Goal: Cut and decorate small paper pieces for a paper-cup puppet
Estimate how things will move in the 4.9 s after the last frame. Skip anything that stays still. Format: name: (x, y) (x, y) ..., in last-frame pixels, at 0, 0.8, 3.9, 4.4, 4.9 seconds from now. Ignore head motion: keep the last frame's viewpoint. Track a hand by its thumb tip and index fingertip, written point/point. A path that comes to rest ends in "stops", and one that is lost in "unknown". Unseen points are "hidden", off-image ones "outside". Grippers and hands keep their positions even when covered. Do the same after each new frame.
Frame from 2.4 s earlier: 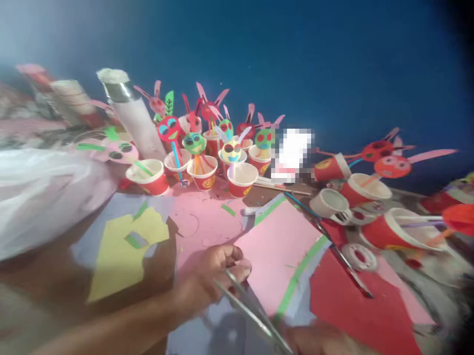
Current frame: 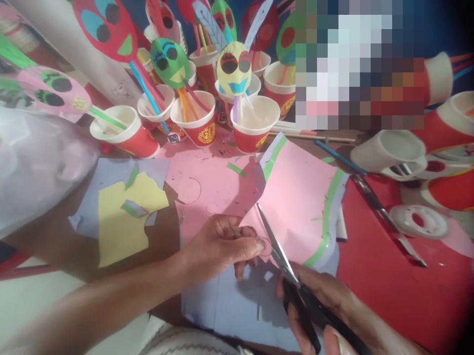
black-handled scissors: (293, 278) (292, 278) hidden (308, 295) (313, 292)
pink paper sheet with green strips: (299, 202) (300, 205) (305, 218) (302, 216) (305, 221)
small round pink paper piece: (263, 247) (262, 247) (261, 245) (255, 239) (266, 248)
left hand: (267, 245)/(260, 261) (267, 247)/(260, 263) (268, 246)/(260, 256) (261, 241)/(260, 249) (271, 252)/(262, 262)
right hand: (314, 328)/(281, 269) (310, 331)/(275, 285) unknown

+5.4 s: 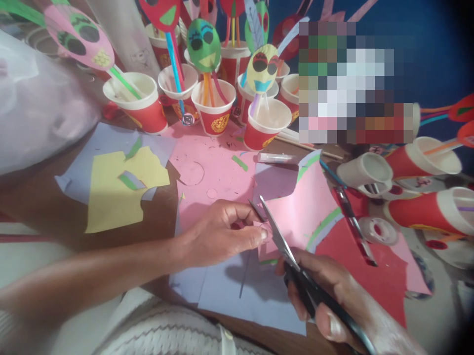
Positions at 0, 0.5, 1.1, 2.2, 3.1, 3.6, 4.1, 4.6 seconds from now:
black-handled scissors: (295, 267) (293, 265) (294, 265) (292, 266) (290, 257) (288, 259) stops
left hand: (267, 233)/(257, 241) (267, 233)/(257, 240) (276, 232)/(263, 241) (265, 239)/(253, 243) (268, 233)/(256, 239) (267, 223)/(257, 231) stops
right hand: (308, 319)/(288, 291) (308, 328)/(281, 284) (315, 321)/(277, 274) (310, 322)/(276, 277) (308, 306)/(280, 274) (309, 315)/(278, 279) (302, 312)/(275, 275) (300, 308)/(280, 283)

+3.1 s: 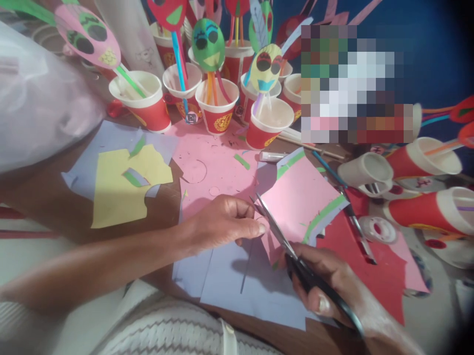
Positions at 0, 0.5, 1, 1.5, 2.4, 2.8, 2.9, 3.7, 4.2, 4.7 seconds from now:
black-handled scissors: (291, 253) (289, 255) (287, 256) (286, 255) (286, 255) (287, 254) (288, 250) (324, 218) (292, 214) (280, 223)
small round pink paper piece: (262, 225) (263, 219) (263, 220) (263, 221) (261, 221) (260, 221) (258, 221) (263, 243) (261, 251) (261, 257)
left hand: (269, 229)/(258, 235) (269, 220)/(258, 227) (269, 221)/(257, 228) (268, 222)/(259, 228) (267, 225)/(257, 228) (267, 223)/(256, 227) (266, 223)/(254, 224) (262, 255)/(258, 251) (261, 262)/(251, 259) (255, 267)/(254, 271)
right hand: (308, 299)/(280, 270) (309, 307)/(278, 274) (302, 304)/(276, 270) (300, 300)/(280, 278) (299, 300)/(276, 269) (296, 294)/(277, 272) (299, 292)/(279, 271) (294, 256)/(296, 223) (264, 243)/(272, 218) (263, 250)/(265, 227)

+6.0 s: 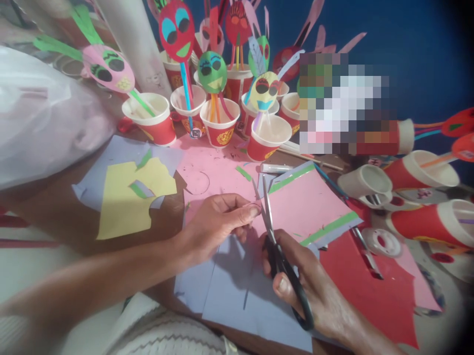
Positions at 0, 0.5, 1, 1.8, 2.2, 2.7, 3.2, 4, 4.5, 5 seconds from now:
small round pink paper piece: (256, 208) (257, 214) (256, 214) (256, 215) (254, 216) (252, 218) (252, 220) (252, 212) (251, 215) (247, 216)
left hand: (261, 209)/(252, 220) (262, 215)/(254, 228) (262, 217)/(253, 231) (261, 218)/(253, 231) (260, 218)/(251, 231) (257, 223)/(248, 230) (257, 224)/(248, 229) (258, 215)/(248, 225) (253, 219)/(246, 224) (253, 223)/(245, 228)
right hand: (270, 277)/(265, 260) (272, 287)/(263, 262) (272, 285)/(261, 263) (272, 283)/(265, 267) (276, 286)/(269, 270) (281, 286)/(275, 275) (270, 288)/(274, 272) (282, 283)/(275, 272) (282, 285)/(275, 273) (275, 289)/(267, 268)

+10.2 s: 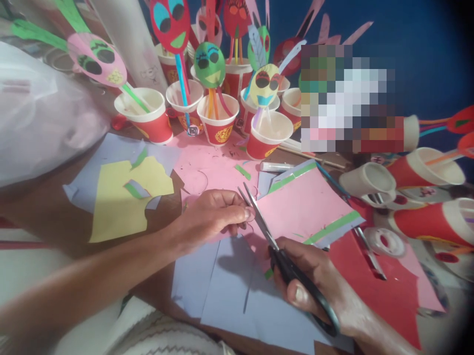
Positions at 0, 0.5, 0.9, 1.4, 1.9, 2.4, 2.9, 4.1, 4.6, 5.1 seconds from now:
black-handled scissors: (274, 246) (274, 246) (274, 247) (275, 248) (274, 247) (274, 248) (275, 250) (264, 272) (246, 277) (225, 283)
small round pink paper piece: (250, 213) (250, 216) (250, 216) (250, 214) (249, 214) (250, 215) (249, 217) (223, 188) (212, 202) (212, 202)
left hand: (254, 213)/(246, 221) (258, 214)/(248, 223) (256, 218)/(247, 225) (252, 214)/(246, 223) (254, 213)/(245, 221) (257, 216)/(246, 222) (254, 216)/(246, 222) (230, 185)/(222, 191) (193, 149)/(185, 160) (198, 177)/(194, 168)
right hand: (287, 289)/(274, 277) (288, 292)/(276, 278) (287, 294)/(270, 274) (290, 291)/(270, 275) (291, 294)/(273, 279) (287, 294)/(276, 278) (288, 292)/(276, 281) (281, 296)/(271, 265) unknown

